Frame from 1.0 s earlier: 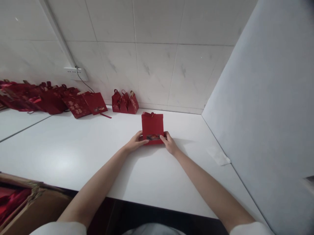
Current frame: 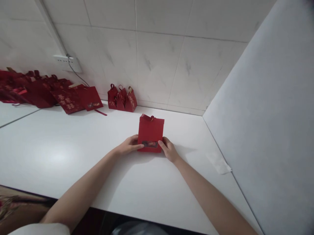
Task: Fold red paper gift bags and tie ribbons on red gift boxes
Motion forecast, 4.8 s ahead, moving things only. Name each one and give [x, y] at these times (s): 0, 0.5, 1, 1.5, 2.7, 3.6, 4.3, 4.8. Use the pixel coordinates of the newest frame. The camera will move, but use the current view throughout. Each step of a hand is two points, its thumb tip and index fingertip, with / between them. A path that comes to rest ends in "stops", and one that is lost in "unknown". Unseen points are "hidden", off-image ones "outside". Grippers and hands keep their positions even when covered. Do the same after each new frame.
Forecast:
red paper gift box with window and ribbon: [151, 134] [147, 137] [154, 138] [154, 140] [152, 142] stops
left hand: [144, 146]/[149, 139] [138, 132]/[146, 135] [146, 138]/[141, 139] [148, 140]/[145, 142] [147, 151]/[148, 133] stops
right hand: [160, 141]/[158, 141] [153, 152]/[155, 136] [161, 144]/[161, 137] [158, 147]/[163, 134] [159, 149]/[163, 134] [154, 152]/[153, 146] [155, 152]/[152, 145] [155, 152]/[153, 143]

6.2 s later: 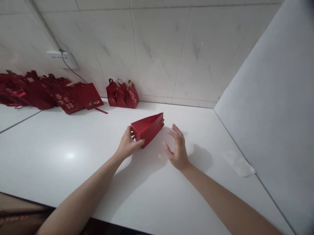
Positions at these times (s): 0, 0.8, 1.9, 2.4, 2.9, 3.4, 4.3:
red paper gift box with window and ribbon: [147, 129] [147, 123] [147, 137] [150, 138] [152, 142] stops
left hand: [145, 139]/[139, 127] [137, 133]/[132, 124] [136, 132]/[140, 123] [148, 151]/[151, 140] unknown
right hand: [166, 144]/[167, 132] [168, 139]/[167, 134] [156, 158]/[154, 155] [165, 149]/[162, 143] [141, 131]/[130, 131] [171, 124]/[165, 128] [164, 122]/[167, 125]

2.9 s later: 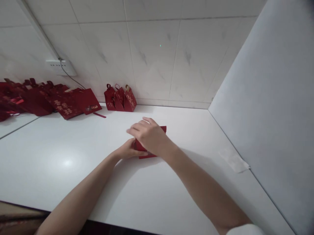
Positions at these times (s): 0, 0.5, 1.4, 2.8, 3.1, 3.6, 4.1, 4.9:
right hand: [138, 132]/[128, 132] [166, 125]/[161, 128] [159, 122]/[163, 126] [166, 126]/[164, 129] [165, 126]/[165, 130] [168, 127]/[167, 132] [166, 129]/[165, 134] [150, 131]/[141, 132]

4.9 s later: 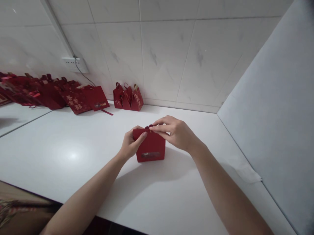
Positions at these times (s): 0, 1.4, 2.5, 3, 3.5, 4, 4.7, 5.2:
red paper gift box with window and ribbon: [151, 145] [152, 146] [152, 148] [152, 141] [155, 139] [157, 140] stops
left hand: [147, 133]/[146, 134] [151, 136]/[149, 134] [148, 138]/[149, 137] [147, 135]/[147, 132] [147, 149]/[152, 142] [149, 148]/[151, 133] [143, 135]/[145, 126] [145, 136]/[146, 126]
right hand: [157, 131]/[149, 131] [156, 131]/[155, 134] [156, 136]/[154, 137] [165, 127]/[160, 124] [172, 132]/[171, 132] [171, 128]/[170, 133] [172, 129]/[169, 129] [174, 127]/[172, 131]

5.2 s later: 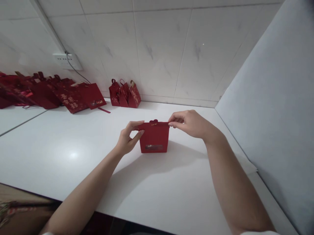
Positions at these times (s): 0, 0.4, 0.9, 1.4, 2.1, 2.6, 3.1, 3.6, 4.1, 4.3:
red paper gift box with window and ribbon: [155, 137] [154, 134] [151, 121] [153, 121] [153, 121] [151, 124] [148, 124] [150, 125] stops
left hand: [143, 133]/[143, 123] [146, 139]/[139, 116] [145, 137]/[147, 127] [145, 136]/[148, 127] [145, 136]/[148, 126] [141, 128]/[144, 126] [137, 124]/[141, 131] [142, 128]/[141, 126] [140, 127]/[141, 127] [141, 129]/[141, 128]
right hand: [171, 123]/[170, 127] [168, 128]/[167, 126] [163, 123]/[160, 122] [166, 122]/[159, 125] [166, 122]/[159, 125] [161, 125]/[159, 125] [160, 126]/[157, 127] [163, 128]/[162, 117] [150, 138]/[152, 119] [153, 133]/[157, 117]

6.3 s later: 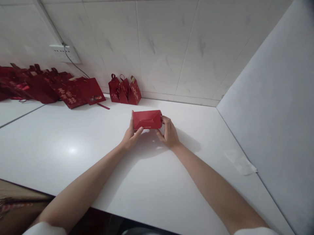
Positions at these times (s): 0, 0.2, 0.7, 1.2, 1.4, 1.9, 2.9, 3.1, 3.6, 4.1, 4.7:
red paper gift box with window and ribbon: [147, 120] [147, 120] [148, 121] [149, 126] [149, 126] [149, 127] [148, 129] [147, 130] [147, 130] [148, 128] [149, 128]
left hand: [142, 128]/[130, 112] [142, 128]/[130, 112] [143, 129]/[132, 112] [143, 128]/[136, 112] [143, 128]/[137, 113] [141, 127]/[138, 114] [142, 128]/[141, 120] [135, 122]/[141, 122] [133, 121]/[141, 121] [147, 137]/[143, 117] [146, 136]/[145, 120]
right hand: [156, 130]/[160, 116] [156, 130]/[159, 117] [154, 132]/[161, 116] [150, 138]/[159, 118] [150, 138]/[159, 119] [150, 139]/[158, 120] [149, 141]/[156, 121] [149, 142]/[154, 122] [149, 142]/[154, 122] [149, 140]/[154, 122] [152, 133]/[155, 124]

